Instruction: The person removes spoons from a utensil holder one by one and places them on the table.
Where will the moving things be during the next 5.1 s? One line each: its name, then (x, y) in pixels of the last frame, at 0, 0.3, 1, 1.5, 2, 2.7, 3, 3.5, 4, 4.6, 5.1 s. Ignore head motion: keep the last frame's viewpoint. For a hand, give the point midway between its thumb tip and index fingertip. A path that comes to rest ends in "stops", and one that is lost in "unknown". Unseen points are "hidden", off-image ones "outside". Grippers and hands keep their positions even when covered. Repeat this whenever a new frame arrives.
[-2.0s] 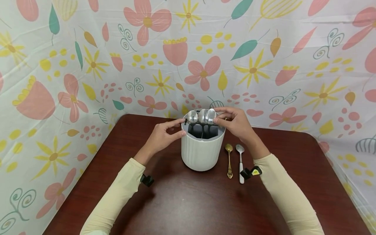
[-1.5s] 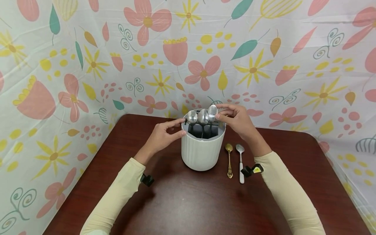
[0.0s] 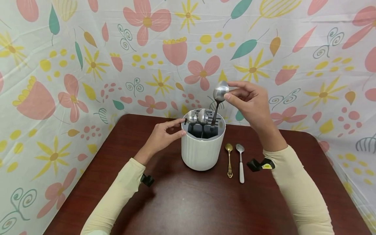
small silver spoon: (218, 104) (225, 101) (244, 104) (259, 111) (265, 121) (264, 136) (263, 145) (260, 152) (260, 154) (259, 155) (257, 156)
right hand: (233, 90) (240, 86) (261, 90) (276, 99) (281, 109) (278, 125) (276, 133) (271, 140) (270, 141) (269, 142) (267, 143)

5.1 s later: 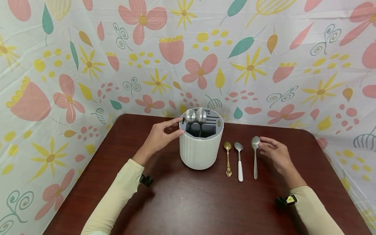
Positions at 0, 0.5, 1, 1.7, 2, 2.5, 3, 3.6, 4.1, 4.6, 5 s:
right hand: (265, 141) (262, 142) (261, 142) (260, 144) (261, 146) (265, 145) (263, 131) (249, 119) (232, 115) (219, 116) (213, 118)

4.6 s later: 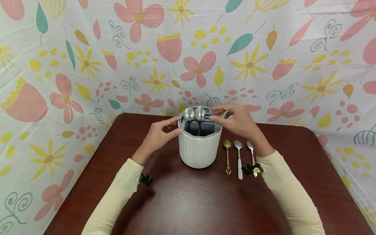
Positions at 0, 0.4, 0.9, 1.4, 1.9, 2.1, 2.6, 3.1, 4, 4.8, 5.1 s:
large oval silver spoon: (199, 121) (199, 121) (199, 121) (200, 121) (202, 122) (203, 122) (206, 120) (207, 115) (207, 101) (222, 96) (233, 100)
right hand: (217, 114) (212, 117) (208, 117) (208, 118) (212, 119) (213, 119) (217, 116) (218, 111) (220, 91) (236, 82) (247, 82)

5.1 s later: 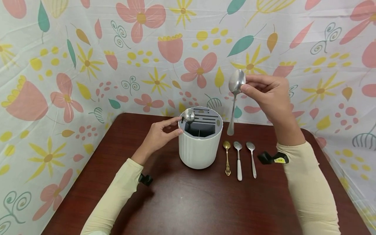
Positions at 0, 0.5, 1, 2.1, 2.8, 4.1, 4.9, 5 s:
large oval silver spoon: (234, 101) (251, 109) (263, 118) (273, 139) (274, 151) (269, 159) stops
right hand: (248, 84) (264, 92) (276, 101) (286, 125) (285, 136) (277, 144) (274, 145) (273, 145)

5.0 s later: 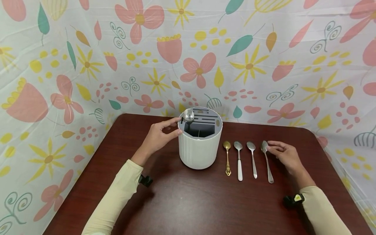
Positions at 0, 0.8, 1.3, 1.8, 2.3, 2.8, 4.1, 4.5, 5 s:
right hand: (274, 145) (274, 148) (276, 148) (276, 141) (264, 126) (241, 116) (199, 112) (197, 112) (195, 114)

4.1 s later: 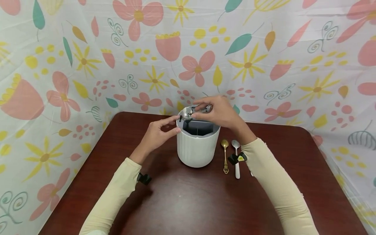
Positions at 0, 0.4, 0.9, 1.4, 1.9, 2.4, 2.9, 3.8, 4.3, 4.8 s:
round silver soup spoon: (187, 119) (187, 119) (187, 119) (187, 119) (188, 120) (190, 117) (194, 111) (200, 96) (210, 87) (232, 86)
right hand: (198, 110) (196, 111) (194, 112) (194, 114) (195, 114) (198, 111) (202, 101) (212, 82) (224, 69) (246, 66)

